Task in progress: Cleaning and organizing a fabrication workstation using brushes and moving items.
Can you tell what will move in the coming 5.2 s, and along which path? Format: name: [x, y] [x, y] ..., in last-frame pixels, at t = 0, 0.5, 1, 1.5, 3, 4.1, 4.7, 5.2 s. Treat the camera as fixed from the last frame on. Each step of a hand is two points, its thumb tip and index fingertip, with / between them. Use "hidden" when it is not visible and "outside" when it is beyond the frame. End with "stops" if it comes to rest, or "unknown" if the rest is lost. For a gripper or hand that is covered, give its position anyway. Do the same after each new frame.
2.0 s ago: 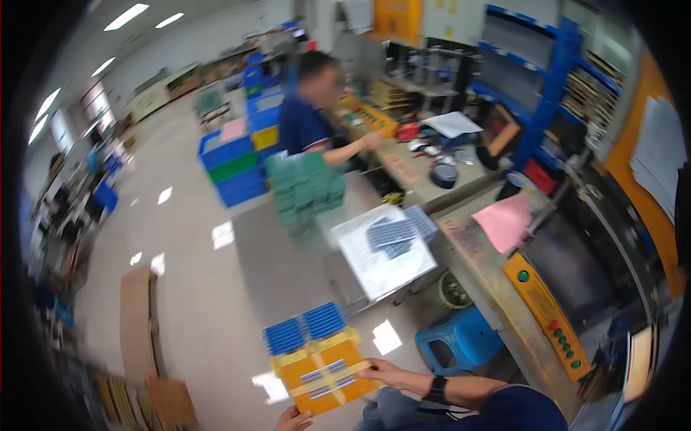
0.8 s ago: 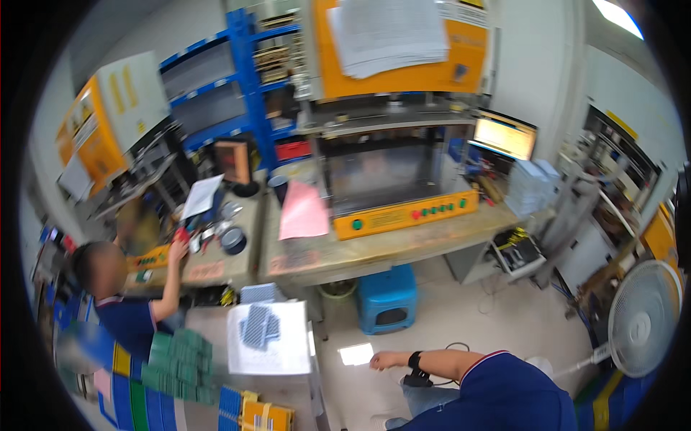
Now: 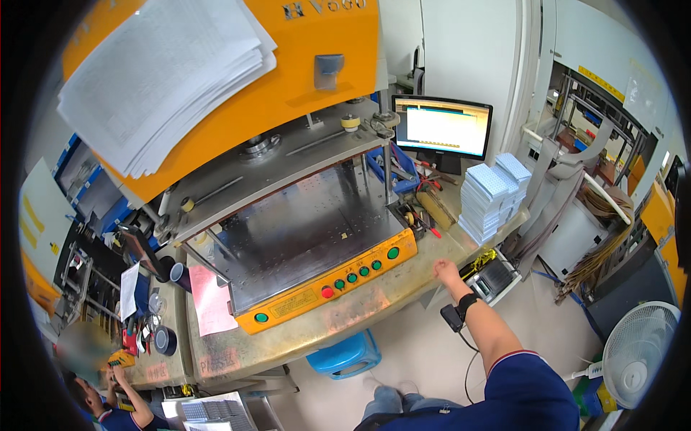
wooden hand brush: [434, 209] [434, 203] [437, 204] [419, 198] [281, 239] [309, 219] hidden hidden
left hand: outside [303, 387]/[303, 393] [276, 369]/[279, 371] [206, 331]/[205, 331] [277, 272]/[306, 272] [375, 266]/[385, 260] [405, 298]/[421, 297] unknown
right hand: [436, 268]/[434, 266] [441, 220]/[445, 216] [451, 215]/[456, 207] [436, 215]/[440, 205] [291, 229]/[294, 227] [324, 227]/[325, 219] [327, 191]/[320, 185] [289, 202]/[282, 197]

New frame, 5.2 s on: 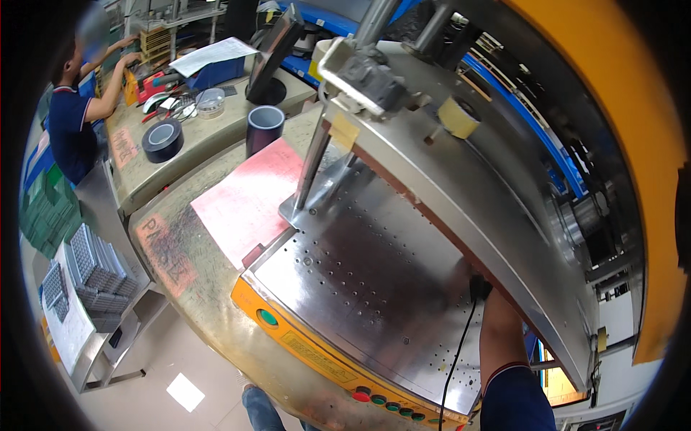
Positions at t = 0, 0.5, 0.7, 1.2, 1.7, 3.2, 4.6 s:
wooden hand brush: hidden hidden hidden [418, 167] [417, 162] [339, 283] [276, 212]
right hand: [434, 232]/[436, 217] [455, 229]/[459, 215] [461, 223]/[465, 209] [439, 182]/[442, 169] [431, 174]/[425, 160] [364, 315]/[365, 289] [263, 250]/[275, 240]

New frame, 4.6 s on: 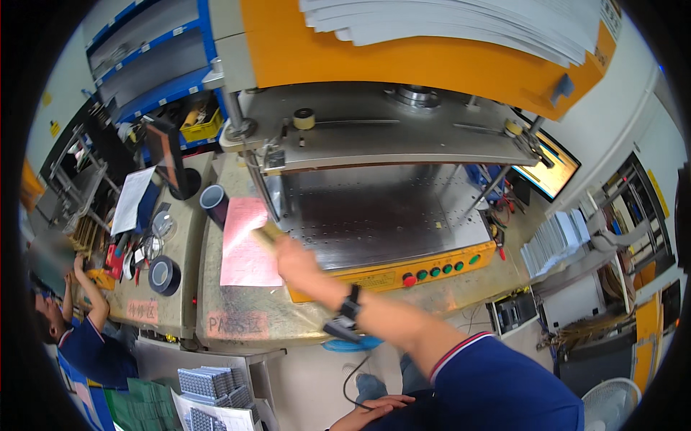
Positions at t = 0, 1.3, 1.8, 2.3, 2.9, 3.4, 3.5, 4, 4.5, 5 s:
wooden hand brush: [269, 235] [491, 297] [432, 313] [254, 320] [384, 307] [510, 264] [500, 274] [487, 279] stops
left hand: [390, 409]/[404, 409] [507, 371]/[504, 381] [493, 369]/[494, 377] [418, 387]/[426, 386] [409, 373]/[408, 382] [444, 335]/[433, 337] [449, 328]/[437, 332] [445, 314]/[438, 316] [440, 316]/[432, 318] [447, 313]/[441, 315]
right hand: [282, 259]/[283, 249] [496, 296]/[483, 293] [443, 311]/[429, 312] [267, 327]/[254, 324] [398, 311]/[385, 299] [508, 278]/[507, 278] [502, 277]/[499, 276] [487, 276]/[485, 273] [497, 213]/[497, 210] [495, 199]/[497, 197]

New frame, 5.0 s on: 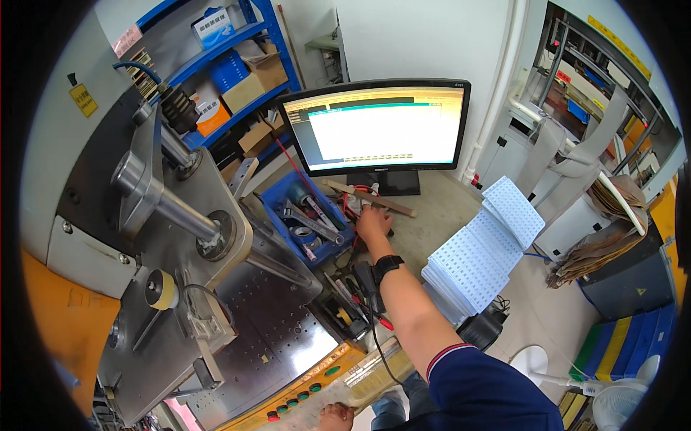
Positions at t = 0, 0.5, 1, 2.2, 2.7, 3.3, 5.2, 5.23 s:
red and black cutting pliers: [381, 221] [369, 257] hidden [383, 256] [368, 257] [366, 265] stops
red-handled pliers: [349, 207] [349, 207] [343, 213] [314, 206] stops
left hand: [351, 409]/[346, 411] [351, 410]/[345, 412] [351, 411]/[345, 413] [351, 409]/[345, 412] [350, 410]/[345, 414] [350, 410]/[344, 412] [316, 385]/[321, 389] [314, 387]/[319, 391]
right hand: [362, 219]/[366, 211] [379, 237]/[390, 228] [353, 215]/[351, 212] [310, 217]/[313, 213] [375, 257]/[381, 248] [378, 255]/[377, 245] [355, 402]/[342, 399] [350, 380]/[347, 381]

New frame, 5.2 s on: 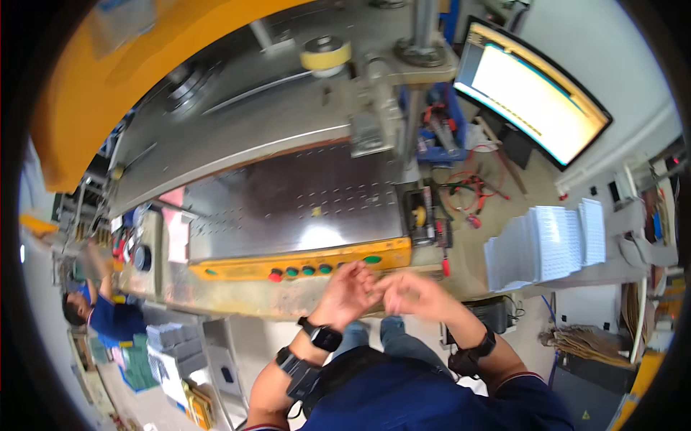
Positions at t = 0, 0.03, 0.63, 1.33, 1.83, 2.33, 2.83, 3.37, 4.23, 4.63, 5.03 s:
red and black cutting pliers: [471, 190] [471, 190] [463, 178] [475, 183] [478, 174] [477, 203] [481, 141] [444, 106] stops
red test lead cable: [475, 181] [475, 181] [475, 181] [475, 181] [470, 149] [486, 178] [486, 178] [488, 184] [480, 133] [430, 106] [444, 127]
left hand: [358, 263]/[361, 269] [354, 264]/[358, 270] [351, 263]/[357, 265] [330, 297]/[336, 300] [334, 299]/[338, 300] [339, 297]/[340, 299] [339, 299]/[340, 298] [340, 299]/[341, 298] [336, 299]/[338, 296] [337, 300]/[339, 302] [339, 299]/[343, 299]
right hand: [393, 299]/[381, 289] [403, 273]/[396, 274] [466, 182]/[471, 177] [454, 189]/[460, 187] [481, 175]/[482, 171] [485, 181]/[480, 185] [502, 159]/[492, 148] [458, 170]/[471, 160] [487, 146]/[488, 139] [455, 105]/[462, 96] [469, 157]/[471, 146]

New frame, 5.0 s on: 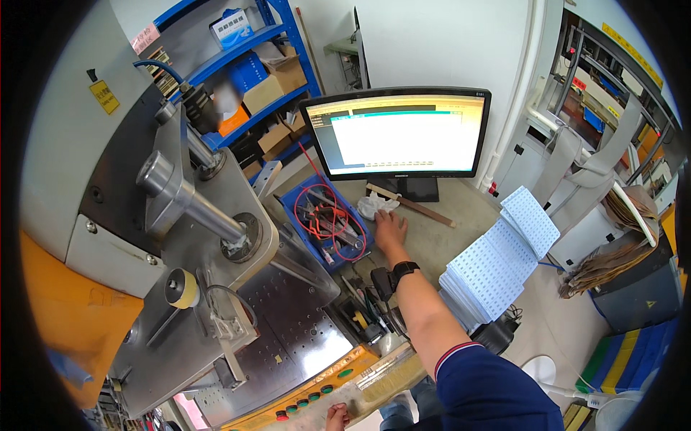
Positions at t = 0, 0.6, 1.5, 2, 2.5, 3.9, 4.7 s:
crumpled white cloth: [376, 205] [313, 211] stops
long flat file with taped handle: [411, 206] [411, 206] [418, 242] [378, 217] [364, 218] stops
slim red-handled tool: [416, 336] [416, 336] [416, 336] [416, 336] [416, 336] [416, 336] [408, 310]
right hand: [380, 228]/[377, 216] [364, 213]/[363, 197] [392, 223]/[393, 218] [383, 223]/[382, 214] [370, 227]/[367, 219] [392, 286]/[392, 278] [414, 314]/[416, 305]

